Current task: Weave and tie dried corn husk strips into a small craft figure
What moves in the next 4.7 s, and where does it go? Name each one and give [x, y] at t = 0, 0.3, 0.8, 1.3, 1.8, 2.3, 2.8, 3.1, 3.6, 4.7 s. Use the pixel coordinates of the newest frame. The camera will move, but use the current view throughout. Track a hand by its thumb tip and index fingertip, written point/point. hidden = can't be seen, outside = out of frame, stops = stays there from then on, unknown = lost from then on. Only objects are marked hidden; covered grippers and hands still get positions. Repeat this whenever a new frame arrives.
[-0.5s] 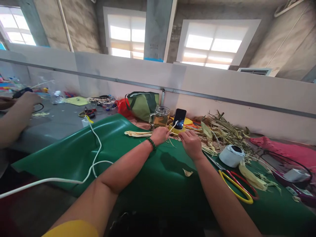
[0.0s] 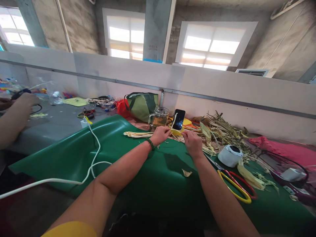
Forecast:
woven corn husk strip piece: [172, 129] [172, 130] [174, 132] [176, 132] [177, 132] [173, 131] [178, 132] [179, 133] [174, 131] [176, 131]
left hand: [170, 132]/[170, 135] [172, 134]/[173, 135] [176, 138]/[178, 131] [179, 137]/[179, 137] [179, 134]/[181, 133] [178, 132]/[178, 132] [178, 135]/[179, 136] [181, 136]/[180, 138] [177, 132]/[175, 132] [181, 135]/[176, 136]
right hand: [182, 133]/[182, 134] [181, 133]/[181, 140] [175, 136]/[173, 138] [177, 137]/[173, 138] [178, 135]/[174, 135] [175, 137]/[172, 138] [178, 133]/[180, 139] [178, 133]/[181, 140] [179, 134]/[178, 133] [176, 133]/[177, 140]

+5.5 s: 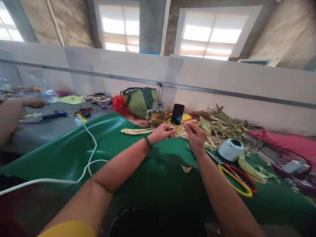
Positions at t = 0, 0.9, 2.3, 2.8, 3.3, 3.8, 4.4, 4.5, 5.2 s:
woven corn husk strip piece: [175, 129] [174, 131] [174, 132] [173, 131] [172, 130] [173, 131] [174, 132] [176, 133] [177, 135]
left hand: [181, 132]/[173, 136] [171, 134]/[171, 137] [173, 134]/[171, 138] [174, 134]/[170, 136] [173, 133]/[170, 135] [172, 134]/[173, 134] [173, 134]/[176, 126] [173, 135]/[176, 121] [176, 139]/[178, 137]
right hand: [184, 125]/[182, 125] [176, 133]/[177, 137] [174, 131]/[176, 135] [174, 131]/[174, 134] [175, 132]/[174, 133] [175, 133]/[173, 135] [175, 131]/[176, 127] [176, 132]/[175, 128] [177, 133]/[177, 135]

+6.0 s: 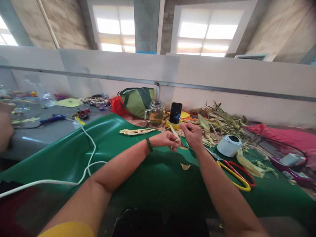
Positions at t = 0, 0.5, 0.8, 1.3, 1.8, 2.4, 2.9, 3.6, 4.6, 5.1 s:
woven corn husk strip piece: [176, 136] [173, 128] [175, 130] [171, 123] [169, 124] [167, 123] [169, 118] [165, 121] [168, 121] [167, 125]
left hand: [183, 147]/[179, 148] [179, 133]/[176, 136] [177, 131]/[175, 134] [174, 125]/[173, 127] [171, 121]/[172, 122] [170, 120]/[167, 122] [174, 118]/[173, 122] [169, 121]/[167, 123] [171, 120]/[170, 124] [172, 127]/[167, 128]
right hand: [180, 124]/[182, 131] [177, 126]/[179, 131] [181, 123]/[182, 127] [170, 129]/[170, 133] [176, 130]/[178, 136] [166, 130]/[173, 138] [170, 118]/[174, 126] [170, 122]/[174, 129] [167, 126]/[170, 128] [169, 127]/[172, 128]

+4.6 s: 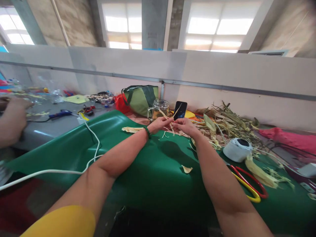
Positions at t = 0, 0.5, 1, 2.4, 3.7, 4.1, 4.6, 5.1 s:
woven corn husk strip piece: [171, 120] [170, 124] [174, 125] [177, 128] [170, 118] [166, 117] [170, 118] [172, 119]
left hand: [175, 119]/[173, 123] [175, 126]/[170, 128] [178, 133]/[172, 135] [176, 133]/[175, 135] [173, 115]/[173, 120] [170, 113]/[168, 115] [172, 118]/[170, 119] [173, 119]/[173, 122]
right hand: [170, 125]/[173, 128] [172, 127]/[175, 128] [173, 125]/[175, 120] [174, 120]/[176, 125] [170, 122]/[174, 129] [182, 112]/[177, 123] [171, 124]/[173, 126] [173, 124]/[173, 121]

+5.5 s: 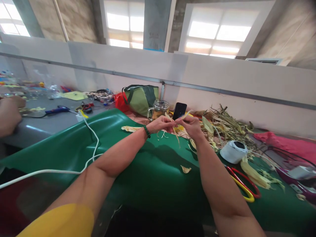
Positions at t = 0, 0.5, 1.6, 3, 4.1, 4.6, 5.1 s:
woven corn husk strip piece: [175, 122] [174, 124] [169, 120] [173, 120] [178, 120] [175, 122] [178, 118]
left hand: [178, 124]/[176, 127] [177, 128]/[176, 128] [176, 120]/[171, 122] [177, 125]/[176, 123] [180, 126]/[176, 128] [179, 127]/[180, 120] [178, 120]/[175, 107]
right hand: [176, 120]/[176, 122] [176, 118]/[179, 125] [168, 125]/[171, 132] [172, 120]/[177, 121] [181, 113]/[180, 120] [172, 124]/[173, 121] [176, 117]/[178, 119]

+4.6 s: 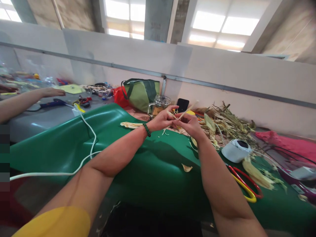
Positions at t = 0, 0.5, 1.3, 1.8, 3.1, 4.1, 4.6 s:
woven corn husk strip piece: [177, 119] [180, 114] [171, 113] [169, 113] [175, 115] [172, 120] [170, 121]
left hand: [181, 124]/[182, 117] [180, 117]/[177, 103] [175, 112]/[174, 116] [172, 112]/[170, 115] [178, 117]/[177, 119] [172, 120]/[171, 125] [171, 122]/[168, 128]
right hand: [174, 121]/[175, 118] [178, 114]/[179, 115] [177, 119]/[182, 112] [199, 111]/[199, 110] [173, 119]/[176, 129] [187, 116]/[182, 113] [177, 120]/[176, 120]

